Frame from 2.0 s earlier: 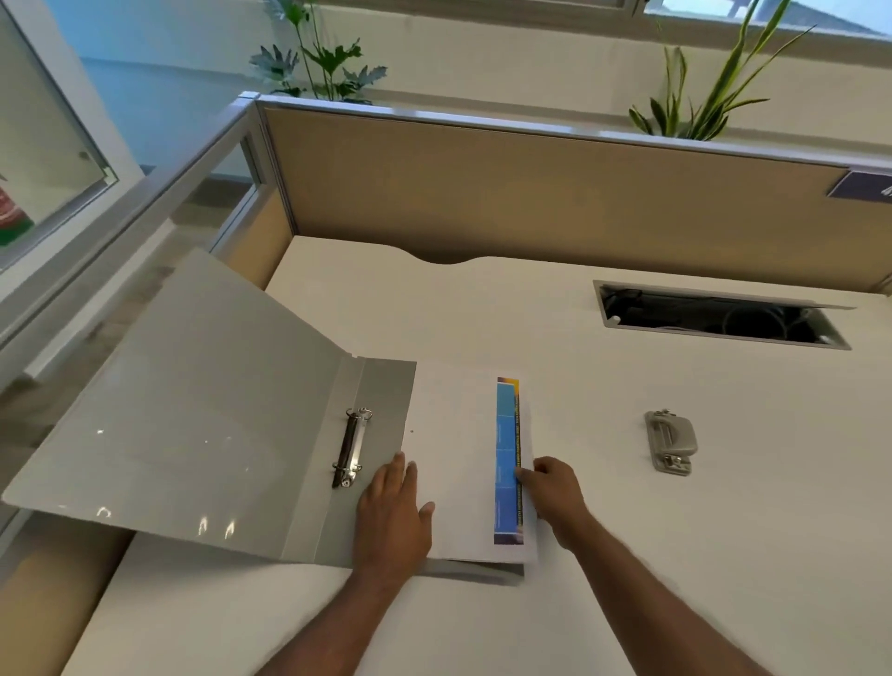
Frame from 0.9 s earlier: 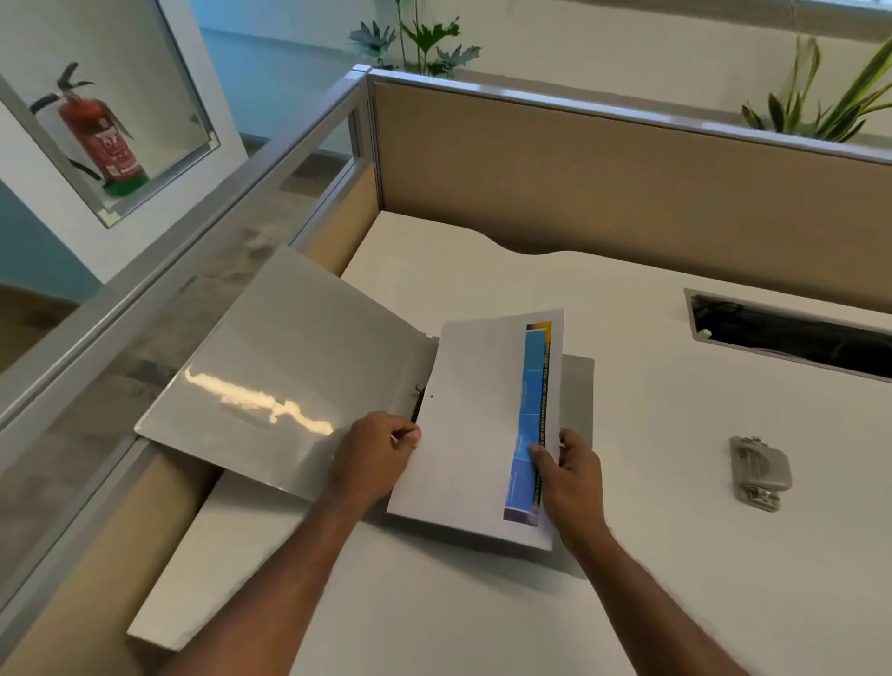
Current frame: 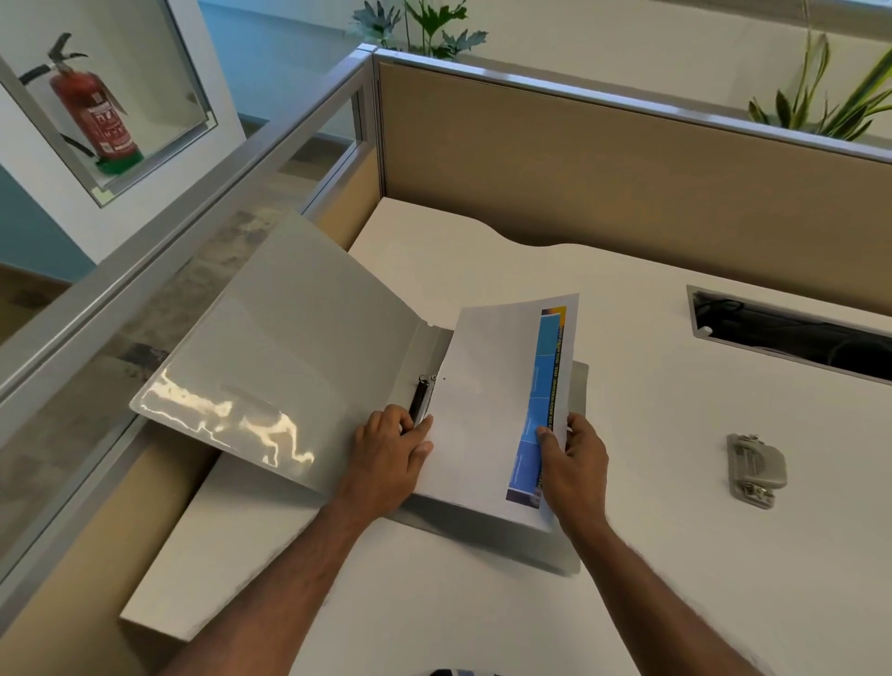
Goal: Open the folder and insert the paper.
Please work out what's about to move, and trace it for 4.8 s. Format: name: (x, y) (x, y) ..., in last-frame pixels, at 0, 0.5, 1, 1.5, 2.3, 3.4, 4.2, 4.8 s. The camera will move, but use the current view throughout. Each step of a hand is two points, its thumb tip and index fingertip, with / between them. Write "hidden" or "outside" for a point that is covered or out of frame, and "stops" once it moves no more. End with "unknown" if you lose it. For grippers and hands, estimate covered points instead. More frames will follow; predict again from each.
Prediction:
stack of punched printed papers: (495, 408) (495, 413) (489, 406) (489, 405) (489, 424) (477, 406) (489, 414) (489, 422)
left hand: (424, 442)/(426, 420) (419, 451)/(420, 427) (431, 422)/(429, 407) (450, 408)/(446, 387) (426, 422)/(419, 425) (412, 421)/(406, 436) (420, 444)/(426, 424) (430, 441)/(428, 428)
right hand: (544, 422)/(554, 419) (540, 425)/(551, 423) (536, 411)/(546, 411) (537, 410)/(547, 409) (537, 434)/(547, 435) (530, 406)/(541, 405) (530, 410)/(538, 408) (530, 429)/(538, 425)

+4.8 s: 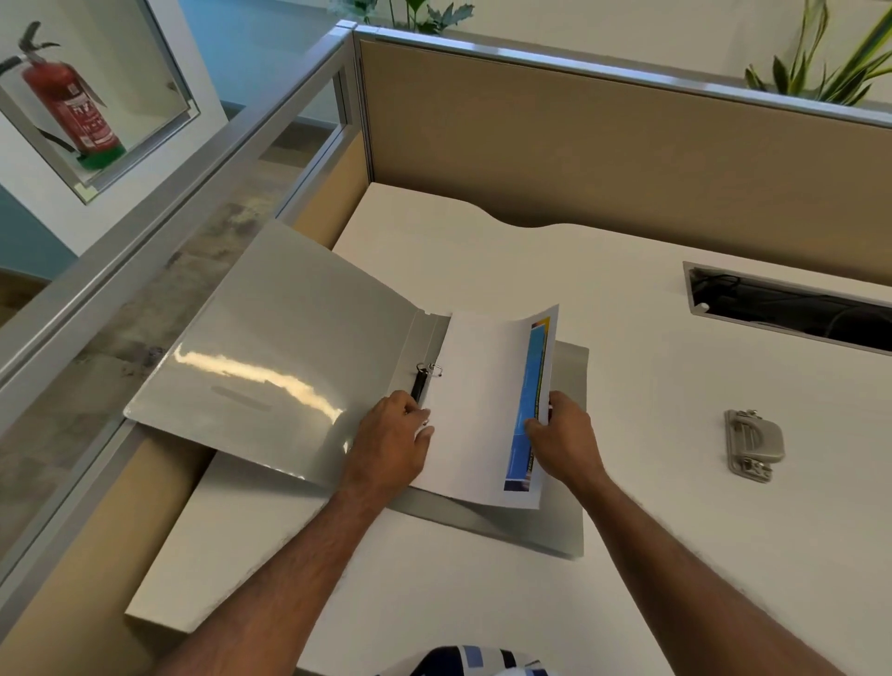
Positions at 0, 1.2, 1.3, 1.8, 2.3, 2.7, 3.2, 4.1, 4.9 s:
stack of punched printed papers: (485, 407) (483, 408) (482, 408) (479, 410) (487, 409) (486, 408) (441, 401) (431, 397) (434, 396)
left hand: (427, 429)/(424, 416) (425, 419)/(411, 439) (425, 418)/(411, 440) (425, 418)/(414, 438) (444, 417)/(434, 410) (499, 414)/(493, 416) (311, 365)/(310, 380) (434, 393)/(429, 391) (494, 417)/(481, 396)
right hand: (527, 413)/(535, 409) (459, 463)/(479, 405) (457, 463)/(481, 407) (505, 461)/(542, 454) (537, 440)/(549, 436) (480, 454)/(504, 423) (507, 457)/(554, 459) (531, 454)/(545, 442) (484, 447)/(515, 425)

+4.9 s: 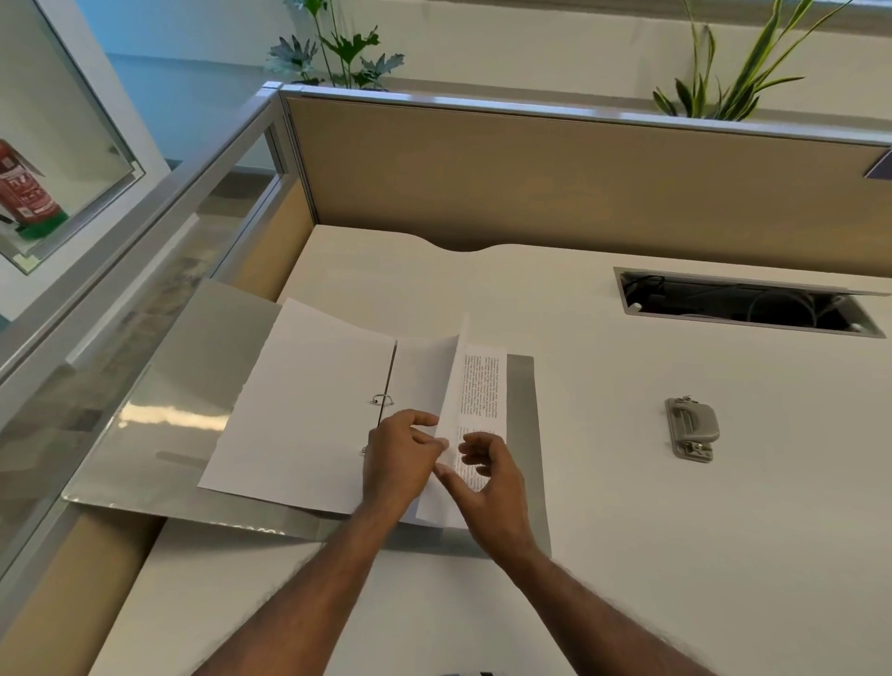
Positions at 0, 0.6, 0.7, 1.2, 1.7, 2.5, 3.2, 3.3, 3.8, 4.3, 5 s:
stack of punched printed papers: (383, 422) (388, 424) (383, 423) (382, 424) (382, 425) (381, 425) (389, 426) (388, 426) (379, 425) (378, 425) (338, 403)
left hand: (444, 434)/(430, 416) (265, 393)/(249, 370) (249, 396)/(234, 373) (264, 395)/(242, 371) (502, 506)/(491, 465) (445, 438)/(445, 446) (251, 399)/(246, 405) (244, 399)/(238, 404) (286, 410)/(276, 403) (473, 503)/(471, 495) (324, 453)/(314, 455)
right hand: (434, 465)/(464, 439) (467, 473)/(513, 468) (468, 475)/(511, 469) (476, 479)/(510, 460) (502, 467)/(510, 451) (479, 475)/(504, 460) (465, 491)/(505, 459) (466, 491)/(503, 463) (489, 464)/(499, 465) (499, 448)/(494, 460) (493, 455)/(489, 477)

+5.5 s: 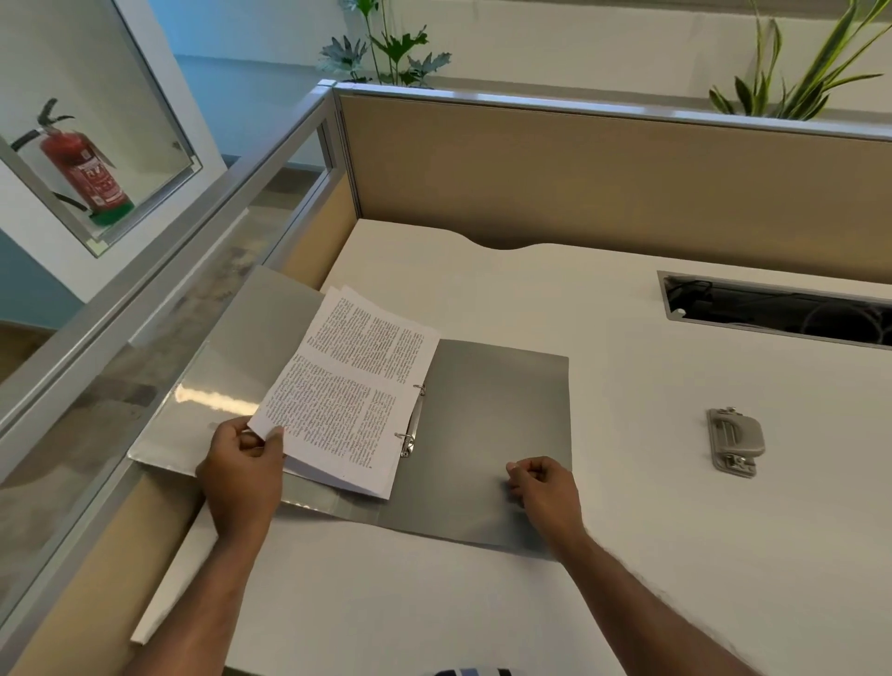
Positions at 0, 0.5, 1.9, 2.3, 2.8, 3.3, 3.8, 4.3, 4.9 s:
stack of punched printed papers: (351, 393) (349, 394) (372, 395) (449, 389) (475, 422) (479, 433) (472, 430) (480, 426) (480, 426)
left hand: (282, 430)/(260, 424) (294, 449)/(253, 423) (359, 385)/(359, 374) (478, 405)/(469, 373) (484, 436)/(474, 406) (438, 447)/(427, 412) (405, 449)/(401, 422) (352, 451)/(340, 420) (286, 475)/(268, 464)
right hand: (512, 462)/(513, 472) (507, 466)/(511, 476) (504, 458)/(504, 469) (513, 369)/(498, 391) (517, 432)/(520, 430) (515, 449)/(530, 440) (484, 481)/(514, 432) (494, 488)/(518, 435) (499, 504)/(527, 446)

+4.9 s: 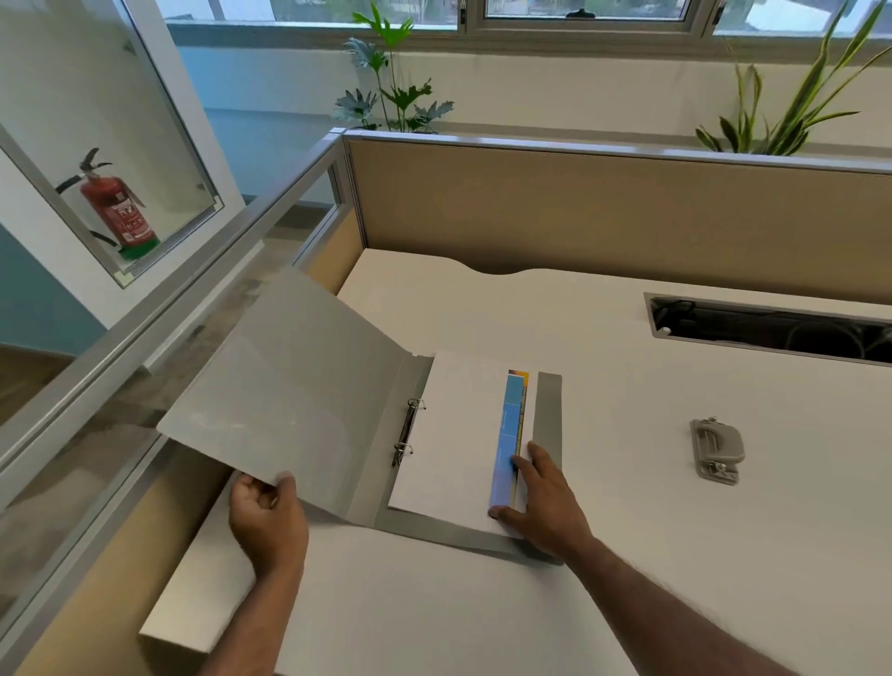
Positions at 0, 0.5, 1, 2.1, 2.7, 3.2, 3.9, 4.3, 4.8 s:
grey ring binder folder: (372, 418) (396, 421) (386, 413) (374, 416) stops
left hand: (289, 473)/(273, 463) (338, 476)/(338, 455) (341, 483)/(344, 469) (339, 497)/(338, 494) (395, 435)/(396, 433) (402, 428)/(418, 430) (405, 417)/(408, 412) (412, 419)/(421, 410) (412, 429)/(416, 425)
right hand: (488, 507)/(516, 454) (498, 495)/(509, 458) (409, 426)/(418, 422) (410, 432)/(419, 426) (408, 430)/(416, 427) (418, 427)/(416, 437) (415, 423)/(416, 433) (419, 420)/(428, 413) (431, 424)/(431, 414)

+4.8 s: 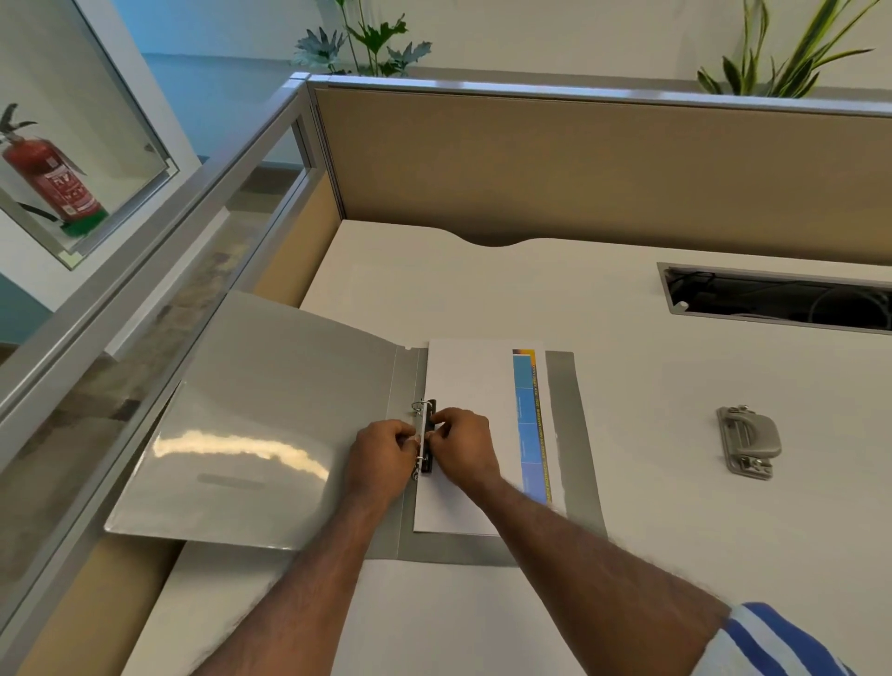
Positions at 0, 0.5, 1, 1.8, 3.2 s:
grey ring binder folder: (365, 429) (368, 428) (368, 428) (406, 427) (490, 445)
left hand: (412, 437)/(416, 431) (417, 440)/(419, 443) (374, 512)/(369, 481) (359, 528)/(353, 505) (504, 521)/(475, 470)
right hand: (434, 429)/(433, 416) (438, 431)/(444, 419) (541, 470)/(543, 464) (525, 510)/(529, 475) (550, 537)/(567, 472)

